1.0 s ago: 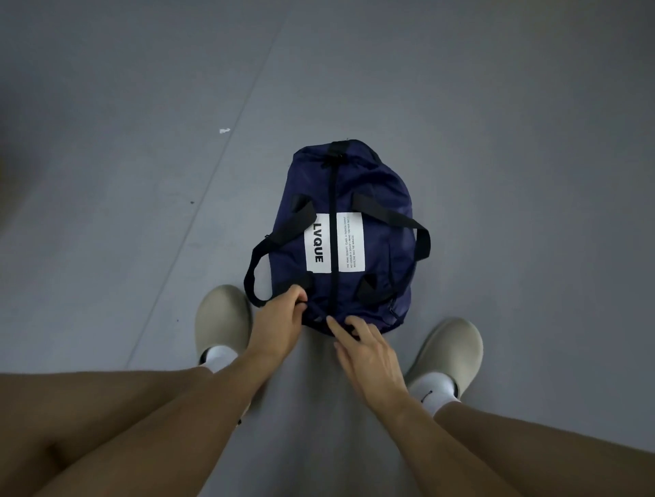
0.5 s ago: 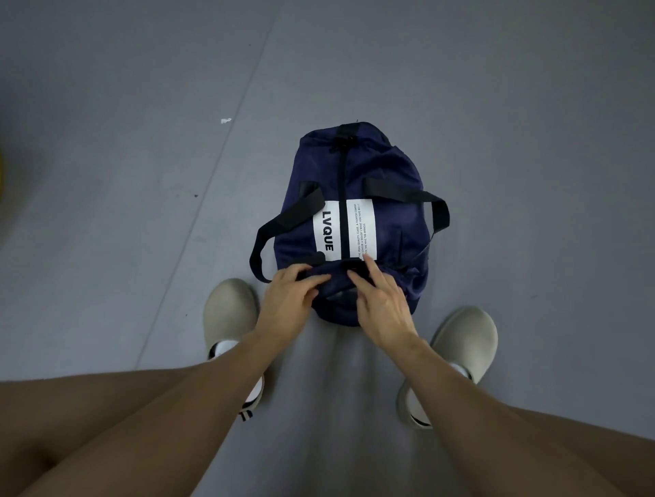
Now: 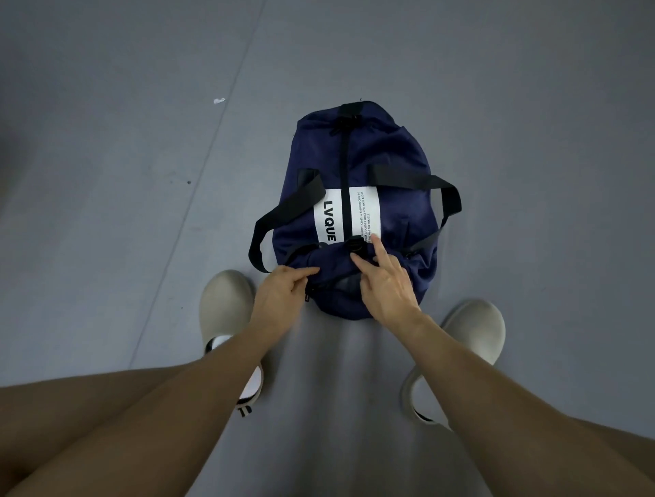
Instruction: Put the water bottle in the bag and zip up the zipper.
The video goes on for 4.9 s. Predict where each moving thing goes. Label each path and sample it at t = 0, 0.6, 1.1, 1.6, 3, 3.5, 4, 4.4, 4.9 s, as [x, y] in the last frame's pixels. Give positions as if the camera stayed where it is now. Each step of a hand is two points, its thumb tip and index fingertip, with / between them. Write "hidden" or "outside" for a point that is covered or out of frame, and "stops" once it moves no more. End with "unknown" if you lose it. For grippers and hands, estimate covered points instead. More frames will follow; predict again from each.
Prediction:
navy duffel bag with white label: [355, 210] [353, 209] [355, 209] [355, 206] [361, 208] [336, 215] [329, 218] [363, 244] [363, 241]
left hand: [304, 277]/[317, 266] [303, 297]/[314, 272] [307, 284]/[318, 264] [298, 282]/[322, 261] [302, 277]/[318, 251] [348, 273]/[330, 296] [309, 280]/[308, 277] [269, 265]/[263, 251] [286, 294]/[292, 275]
right hand: [366, 275]/[354, 250] [358, 311]/[350, 287] [334, 329]/[336, 295] [320, 280]/[329, 287] [429, 291]/[428, 298] [396, 209]/[393, 202] [406, 139]/[408, 144] [459, 242]/[473, 252] [362, 306]/[363, 305]

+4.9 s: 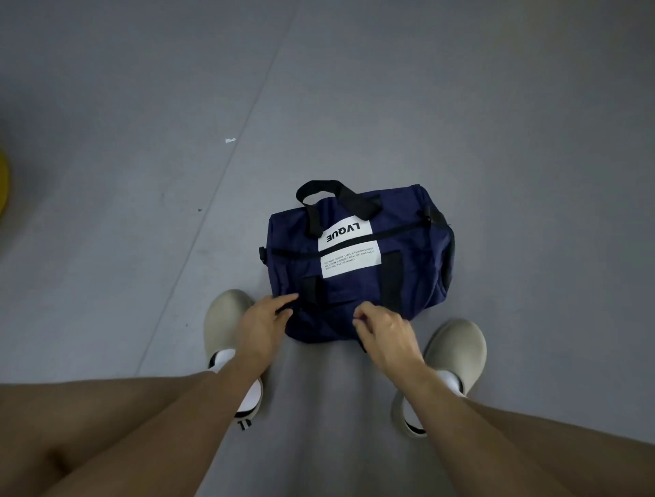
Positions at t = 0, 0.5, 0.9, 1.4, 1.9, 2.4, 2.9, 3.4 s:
left hand: [289, 309]/[295, 292] [286, 307]/[289, 295] [284, 312]/[292, 296] [279, 313]/[290, 296] [280, 310]/[289, 297] [276, 310]/[285, 296] [284, 272]/[276, 255] [300, 322]/[296, 309]
right hand: [358, 319]/[359, 318] [359, 344]/[365, 329] [309, 334]/[309, 310] [285, 326]/[301, 319] [313, 317]/[315, 319] [364, 306]/[370, 316] [398, 264]/[404, 259] [418, 203]/[411, 198]

